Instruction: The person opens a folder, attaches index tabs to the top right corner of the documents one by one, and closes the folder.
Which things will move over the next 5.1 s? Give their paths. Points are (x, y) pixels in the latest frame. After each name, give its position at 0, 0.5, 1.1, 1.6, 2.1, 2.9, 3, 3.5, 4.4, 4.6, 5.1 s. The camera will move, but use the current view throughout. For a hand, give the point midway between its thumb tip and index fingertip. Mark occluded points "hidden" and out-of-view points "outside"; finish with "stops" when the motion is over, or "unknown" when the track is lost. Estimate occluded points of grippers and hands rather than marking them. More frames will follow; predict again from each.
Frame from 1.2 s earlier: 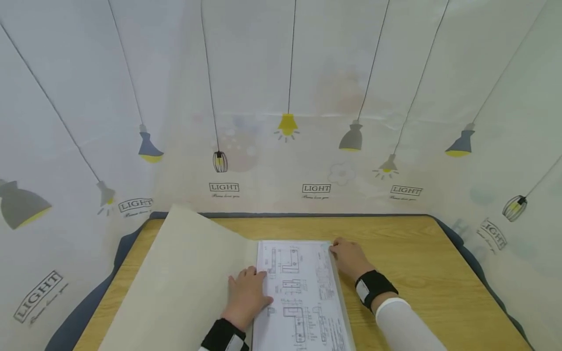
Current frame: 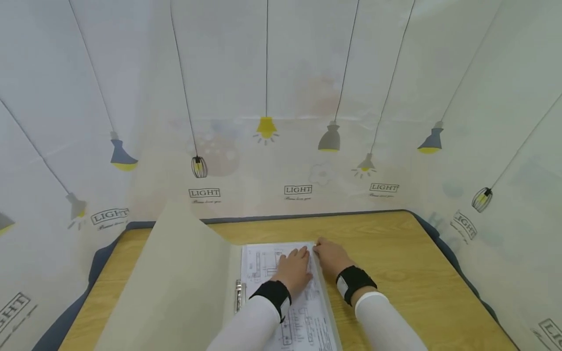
left hand: (310, 258) (311, 254) (311, 255) (311, 255) (310, 255) (266, 272) (259, 278) (247, 286) stops
right hand: (314, 248) (315, 248) (316, 247) (318, 247) (327, 248) (326, 246) (326, 246) (327, 246) (327, 243) (324, 249) (327, 286)

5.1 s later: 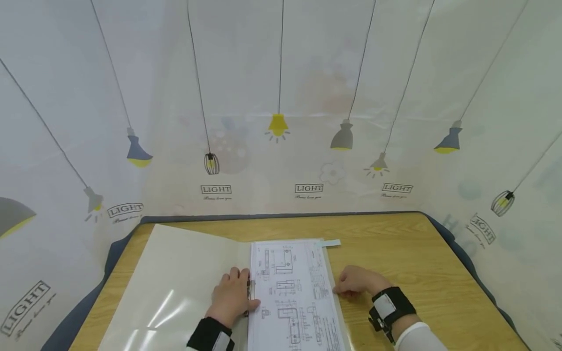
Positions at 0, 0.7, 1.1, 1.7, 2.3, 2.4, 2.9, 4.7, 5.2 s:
technical drawing sheet: (293, 298) (293, 298) (293, 298) (293, 299) (292, 298) (291, 297) (272, 285) hidden (218, 302)
left hand: (256, 282) (257, 284) (290, 298) (322, 329) (315, 308) (310, 301) (256, 284) unknown

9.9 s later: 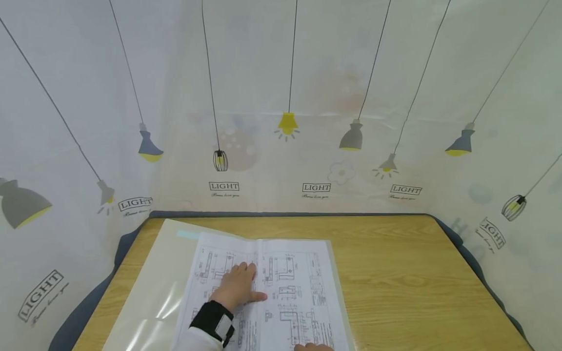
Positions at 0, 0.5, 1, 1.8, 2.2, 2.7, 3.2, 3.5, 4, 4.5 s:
left hand: (263, 281) (263, 278) (264, 279) (265, 283) (280, 281) (291, 295) (289, 293) (289, 294) (288, 296) (292, 298)

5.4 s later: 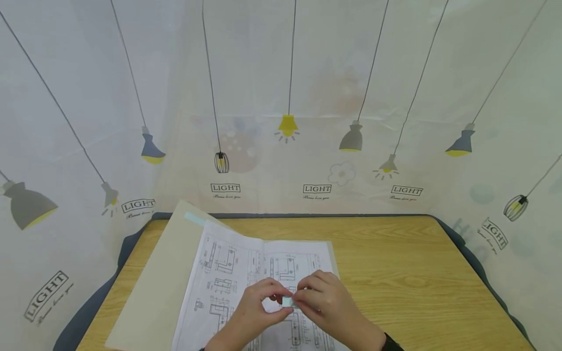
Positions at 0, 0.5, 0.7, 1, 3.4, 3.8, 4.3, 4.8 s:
light blue index tab: (292, 300) (294, 303) (294, 303) (294, 305) (343, 260) (344, 260) (343, 265) (341, 267)
left hand: (294, 295) (295, 297) (294, 298) (294, 298) outside (295, 293) (274, 284) (268, 284)
right hand: (293, 295) (293, 293) (293, 292) (293, 291) (338, 254) (337, 254) (336, 259) (334, 260)

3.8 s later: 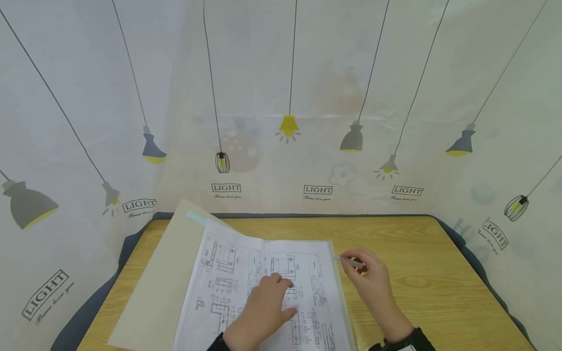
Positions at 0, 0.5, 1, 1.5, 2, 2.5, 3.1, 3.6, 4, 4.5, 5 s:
light blue index tab: (345, 259) (344, 265) (342, 267) (337, 254) (333, 246) (328, 249) (326, 248) (326, 248) (325, 248) (328, 247) (332, 250)
left hand: (295, 292) (275, 284) (269, 283) stops
right hand: (338, 254) (337, 259) (335, 260) (336, 246) (330, 240) (328, 243) (326, 243) (325, 244) (325, 245) (327, 245) (332, 248)

